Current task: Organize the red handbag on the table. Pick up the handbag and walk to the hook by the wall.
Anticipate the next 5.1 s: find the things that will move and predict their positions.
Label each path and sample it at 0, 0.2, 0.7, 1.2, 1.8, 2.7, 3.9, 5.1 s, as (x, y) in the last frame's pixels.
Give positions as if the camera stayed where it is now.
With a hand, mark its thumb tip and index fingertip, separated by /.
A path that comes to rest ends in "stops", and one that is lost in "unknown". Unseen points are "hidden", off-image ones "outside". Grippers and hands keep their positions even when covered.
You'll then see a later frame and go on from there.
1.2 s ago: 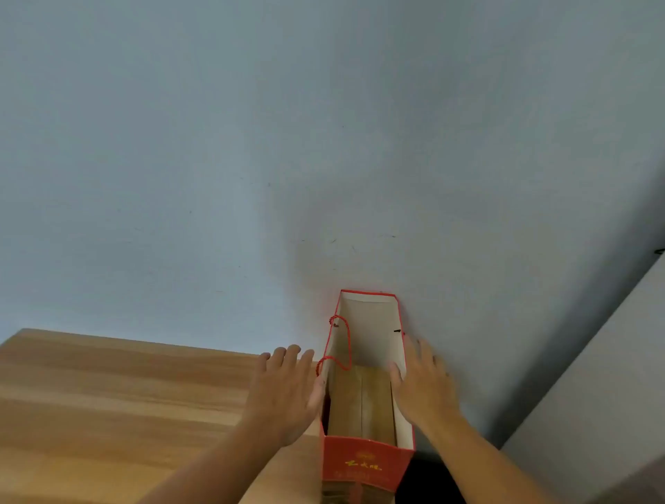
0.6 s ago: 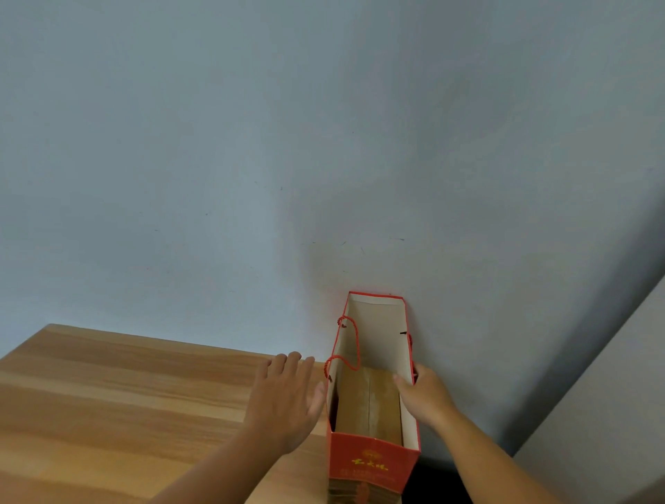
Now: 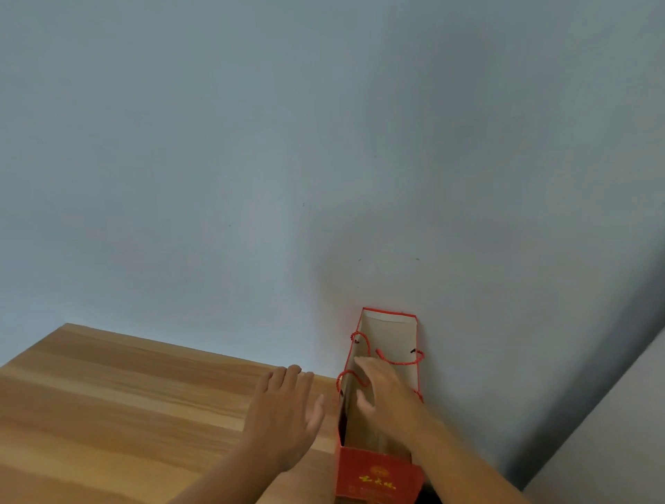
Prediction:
red paper gift bag with rope handles: (381, 416) (379, 415) (380, 415) (376, 423) (373, 427) (349, 449) outside outside
left hand: (322, 398)/(308, 384) (303, 403)/(287, 391) (294, 415)/(278, 402) (344, 384)/(331, 363) (376, 372)/(369, 345) (314, 355)/(314, 354) unknown
right hand: (355, 389)/(355, 353) (348, 399)/(345, 367) (349, 391)/(352, 396) (395, 328)/(388, 321) (364, 339)/(367, 335) (373, 362)/(379, 356) outside outside

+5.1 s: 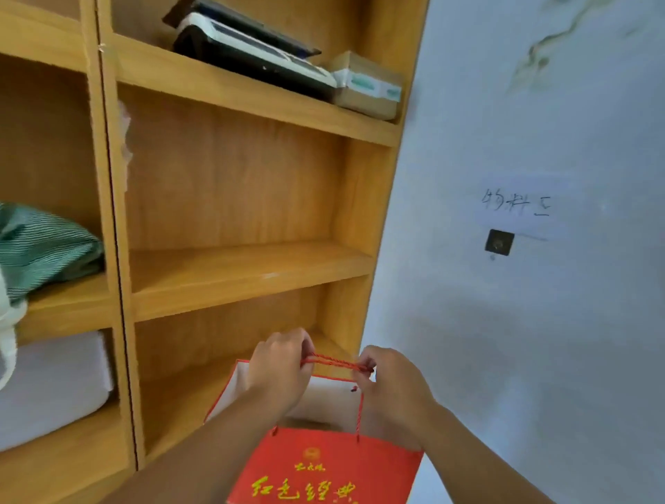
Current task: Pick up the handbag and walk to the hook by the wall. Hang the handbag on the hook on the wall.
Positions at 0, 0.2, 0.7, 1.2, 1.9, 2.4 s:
red paper gift bag with rope handles: (320, 447) (375, 398) (449, 342) (452, 295) (462, 315) (448, 318)
left hand: (312, 355)/(313, 353) (365, 325)/(367, 321) (449, 284)/(447, 277) (475, 247)/(475, 242) (480, 263)/(476, 259) (466, 274)/(465, 268)
right hand: (354, 372)/(357, 375) (406, 345)/(407, 347) (473, 289)/(478, 292) (505, 250)/(504, 253) (500, 271)/(502, 277) (481, 285)/(494, 274)

